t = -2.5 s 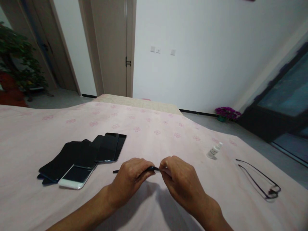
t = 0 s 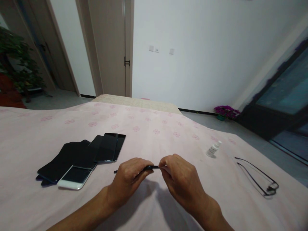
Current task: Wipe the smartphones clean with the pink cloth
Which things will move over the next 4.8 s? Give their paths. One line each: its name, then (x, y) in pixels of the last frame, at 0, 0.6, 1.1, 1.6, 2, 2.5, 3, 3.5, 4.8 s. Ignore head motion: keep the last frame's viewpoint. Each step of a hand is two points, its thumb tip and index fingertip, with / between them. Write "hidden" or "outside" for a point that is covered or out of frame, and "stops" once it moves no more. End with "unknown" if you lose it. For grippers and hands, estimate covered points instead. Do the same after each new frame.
dark blue smartphone: (144, 169) (145, 169) (145, 169) (144, 169) (144, 169) (144, 169) (143, 169) (143, 169) (143, 162)
left hand: (151, 171)/(154, 167) (152, 171)/(155, 166) (152, 171)/(156, 167) (152, 172)/(156, 168) (152, 171)/(155, 168) (152, 171)/(155, 168) (152, 171)/(154, 168) (152, 171)/(155, 168) (136, 163)/(136, 164)
right hand: (167, 166)/(162, 169) (165, 166)/(162, 170) (164, 166)/(163, 174) (164, 166)/(163, 173) (163, 166)/(163, 173) (163, 167)/(163, 173) (164, 165)/(162, 172) (164, 167)/(163, 172) (165, 158)/(162, 155)

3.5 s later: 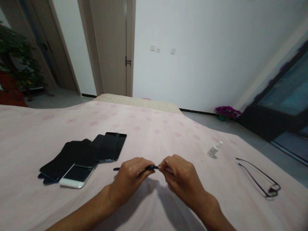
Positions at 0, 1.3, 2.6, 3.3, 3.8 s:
dark blue smartphone: (144, 168) (144, 162) stops
small pink cloth: (168, 171) (164, 171) (163, 154) (159, 158) (159, 156)
left hand: (154, 170)/(156, 168) (137, 162)/(137, 163) (143, 164)/(144, 164) (143, 164)/(144, 163) (136, 166)/(138, 165)
right hand: (165, 167)/(164, 172) (166, 158)/(163, 155) (170, 147)/(169, 145) (164, 158)/(161, 152) (164, 155)/(160, 150)

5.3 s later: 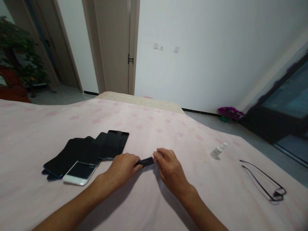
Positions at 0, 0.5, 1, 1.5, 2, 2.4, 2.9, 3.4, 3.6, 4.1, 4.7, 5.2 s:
dark blue smartphone: (145, 162) (147, 162) (149, 160) (151, 164) (153, 165) (153, 165) (152, 165) (153, 162) (152, 160) (151, 158) stops
small pink cloth: (155, 158) (165, 152) (164, 155) (158, 159) (162, 151) (157, 154) (152, 154) (165, 147) (161, 148) (155, 151) (157, 145) (157, 143)
left hand: (140, 164)/(137, 167) (141, 164)/(139, 165) (143, 162)/(146, 154) (146, 179)/(148, 158) (146, 178)/(147, 161) (146, 178)/(147, 164) (153, 184)/(147, 168) (148, 175)/(145, 168) (147, 173)/(145, 168) (145, 169)/(145, 167) (144, 166)/(145, 164) (143, 165)/(144, 163)
right hand: (158, 160)/(152, 154) (170, 151)/(164, 147) (169, 155)/(163, 151) (161, 159)/(159, 162) (164, 151)/(161, 154) (159, 154)/(156, 155) (156, 154)/(151, 155) (168, 148)/(163, 146) (164, 151)/(159, 148) (160, 154)/(154, 150) (160, 150)/(155, 145) (161, 145)/(156, 142)

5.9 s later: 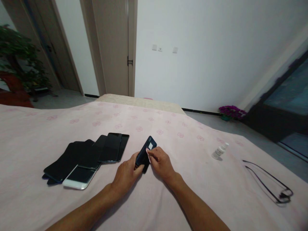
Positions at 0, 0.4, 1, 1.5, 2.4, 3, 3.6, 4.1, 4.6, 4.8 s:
small pink cloth: (148, 152) (147, 153) (144, 156) (157, 146) (142, 142) (142, 164) (147, 164) (150, 162) (151, 164) (148, 162)
left hand: (141, 164)/(142, 152) (142, 170)/(143, 158) (144, 168)/(142, 159) (143, 170)/(141, 157) (143, 169)/(141, 158) (144, 168)/(137, 166) (144, 168)/(143, 160) (144, 168)/(144, 160) (144, 158)/(146, 148) (149, 161)/(151, 159)
right hand: (150, 154)/(145, 153) (150, 156)/(146, 155) (147, 158)/(142, 159) (159, 146)/(156, 148) (145, 141)/(143, 145) (146, 165)/(145, 170) (152, 167)/(147, 168) (154, 163)/(150, 167) (155, 162)/(147, 153) (155, 161)/(146, 150)

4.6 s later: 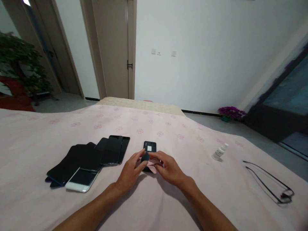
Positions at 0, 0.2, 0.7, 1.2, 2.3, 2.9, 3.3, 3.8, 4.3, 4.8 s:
small pink cloth: (152, 166) (149, 164) (148, 165) (149, 161) (150, 163) (150, 166) (144, 170) (155, 160) (158, 161) (163, 155)
left hand: (145, 160)/(147, 150) (150, 163)/(152, 160) (152, 163)/(151, 156) (146, 158)/(144, 160) (148, 164)/(146, 154) (140, 164)/(147, 158) (139, 162)/(147, 157) (140, 151)/(154, 146) (145, 155)/(155, 146) (144, 166)/(146, 154)
right hand: (156, 163)/(148, 155) (156, 163)/(147, 152) (151, 162)/(148, 150) (152, 159)/(153, 160) (152, 162)/(151, 153) (152, 166)/(149, 165) (147, 171)/(144, 171) (156, 159)/(154, 158) (159, 161)/(156, 162) (165, 153)/(163, 155)

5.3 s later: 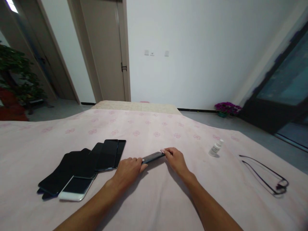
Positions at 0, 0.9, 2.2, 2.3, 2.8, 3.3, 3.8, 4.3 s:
small pink cloth: (163, 151) (158, 151) (158, 150) (154, 155) (157, 151) (159, 146) (154, 155) (151, 158)
left hand: (145, 164)/(140, 164) (145, 168)/(147, 162) (147, 169)/(150, 162) (147, 170)/(150, 162) (146, 170)/(149, 162) (147, 168)/(149, 159) (143, 159)/(146, 157) (140, 157)/(143, 153)
right hand: (164, 149)/(162, 152) (162, 153)/(156, 149) (162, 153)/(157, 148) (159, 158)/(152, 153) (161, 154)/(155, 149) (161, 147)/(158, 144) (156, 157)/(152, 155) (155, 159)/(150, 158)

